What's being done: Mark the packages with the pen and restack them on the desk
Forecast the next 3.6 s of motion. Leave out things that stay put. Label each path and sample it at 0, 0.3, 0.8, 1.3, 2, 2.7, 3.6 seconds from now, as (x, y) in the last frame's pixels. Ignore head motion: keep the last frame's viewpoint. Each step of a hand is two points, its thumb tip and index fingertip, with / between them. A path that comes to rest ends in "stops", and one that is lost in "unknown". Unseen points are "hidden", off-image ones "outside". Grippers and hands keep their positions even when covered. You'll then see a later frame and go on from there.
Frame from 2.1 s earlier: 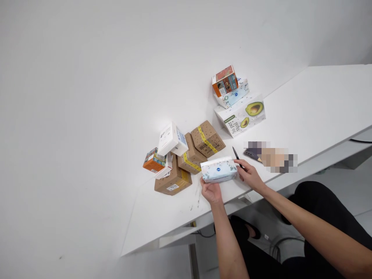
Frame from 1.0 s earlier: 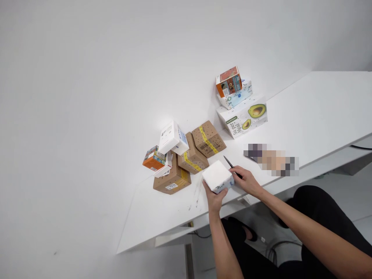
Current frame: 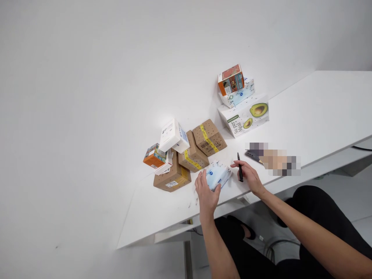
black pen: (239, 167) (242, 166) (252, 164) (225, 166) (228, 165) (226, 165) (241, 168)
left hand: (217, 185)/(206, 170) (217, 185)/(208, 169) (215, 184)/(216, 179) (214, 176)/(217, 175) stops
right hand: (242, 166)/(235, 163) (237, 170)/(237, 164) (247, 157)/(242, 156) (212, 162)/(213, 167) (216, 162)/(221, 171) (215, 163)/(221, 171) (243, 162)/(233, 157)

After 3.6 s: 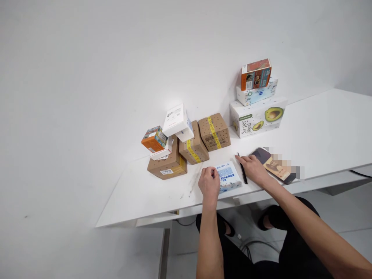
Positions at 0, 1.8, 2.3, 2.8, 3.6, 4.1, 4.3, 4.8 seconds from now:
smartphone with picture case: (275, 166) (230, 203) (230, 202) (248, 187) (285, 165) stops
dotted cardboard box with yellow tape: (214, 132) (214, 132) (214, 132) (214, 132) (214, 132) (214, 132) (218, 132) (258, 125)
right hand: (245, 163)/(236, 157) (232, 187)/(213, 193) (232, 186)/(212, 189) (251, 175)/(235, 175) (250, 152)/(251, 147) (223, 131)/(222, 131) (226, 127)/(225, 128) (302, 122)/(295, 117)

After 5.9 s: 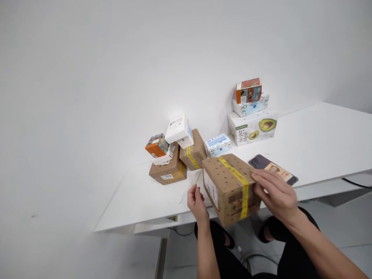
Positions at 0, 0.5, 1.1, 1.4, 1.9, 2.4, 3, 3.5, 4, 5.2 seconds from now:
dotted cardboard box with yellow tape: (231, 188) (215, 183) (209, 175) (215, 178) (216, 178) (215, 177) (215, 186) (214, 191) (213, 182) (213, 180)
left hand: (197, 187)/(196, 185) (195, 194)/(198, 184) (205, 200)/(192, 188) (209, 202)/(201, 196) (208, 196)/(192, 185) (198, 196)/(194, 186) (204, 212)/(197, 204) (216, 221)/(211, 206) (230, 203)/(223, 186) (199, 197)/(194, 189)
right hand: (255, 184)/(249, 177) (242, 189)/(237, 179) (236, 193)/(233, 186) (238, 196)/(238, 194) (242, 191)/(239, 187) (242, 190)/(234, 186) (238, 199)/(233, 188) (239, 194)/(227, 191) (235, 192)/(229, 187) (247, 182)/(243, 175)

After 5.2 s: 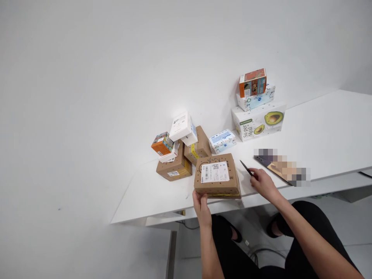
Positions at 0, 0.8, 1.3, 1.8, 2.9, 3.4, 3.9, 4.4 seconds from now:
black pen: (248, 170) (263, 170) (279, 170) (244, 132) (232, 142) (260, 134) (260, 157) (259, 178)
smartphone with picture case: (281, 167) (281, 167) (281, 167) (281, 167) (281, 167) (281, 167) (281, 167) (273, 163)
dotted cardboard box with yellow tape: (217, 176) (231, 174) (232, 172) stops
left hand: (204, 192)/(198, 184) (217, 190)/(208, 180) (223, 186)/(223, 177) (230, 169)/(231, 164) stops

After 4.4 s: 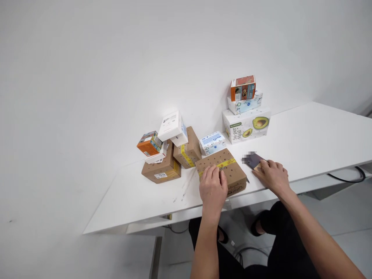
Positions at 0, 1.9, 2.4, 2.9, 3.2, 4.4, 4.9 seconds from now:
blue and white tissue pack: (213, 143) (213, 143) (213, 143) (213, 143) (213, 143) (212, 129) (210, 118)
smartphone with picture case: (262, 167) (219, 198) (222, 196) (269, 155) (266, 162) hidden hidden
dotted cardboard box with yellow tape: (222, 173) hidden hidden (222, 175) (212, 173) (211, 163) (215, 142)
right hand: (255, 170)/(261, 162) (228, 174)/(206, 177) (229, 174)/(207, 176) (266, 160)/(269, 152) (261, 166)/(266, 159) (216, 137)/(218, 124) (213, 128)/(215, 114)

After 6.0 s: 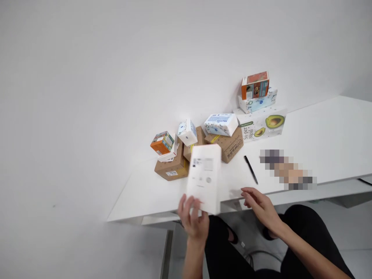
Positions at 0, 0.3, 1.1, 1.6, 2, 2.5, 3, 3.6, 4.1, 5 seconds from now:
black pen: (251, 169) (251, 169) (251, 169) (251, 169) (251, 169) (251, 169) (250, 167) (255, 167) (269, 163) (249, 152)
white power bank box: (204, 178) (227, 200) (230, 195) (229, 192) (222, 192) (228, 193) (228, 193) (227, 189) (229, 182) (226, 176)
left hand: (199, 202)/(199, 199) (221, 225)/(226, 217) (227, 219)/(220, 208) (224, 216)/(220, 207) (217, 216)/(208, 206) (222, 221)/(223, 214) (217, 212)/(217, 213) (221, 213)/(212, 203) (220, 202)/(211, 192) (217, 189)/(213, 178)
right hand: (245, 194)/(241, 192) (249, 197)/(245, 194) (244, 205)/(242, 197) (242, 204)/(239, 195) (246, 201)/(244, 196) (246, 201)/(242, 201) (253, 174)/(253, 170) (254, 169)/(257, 171) (263, 164)/(264, 168) (239, 157)/(241, 165)

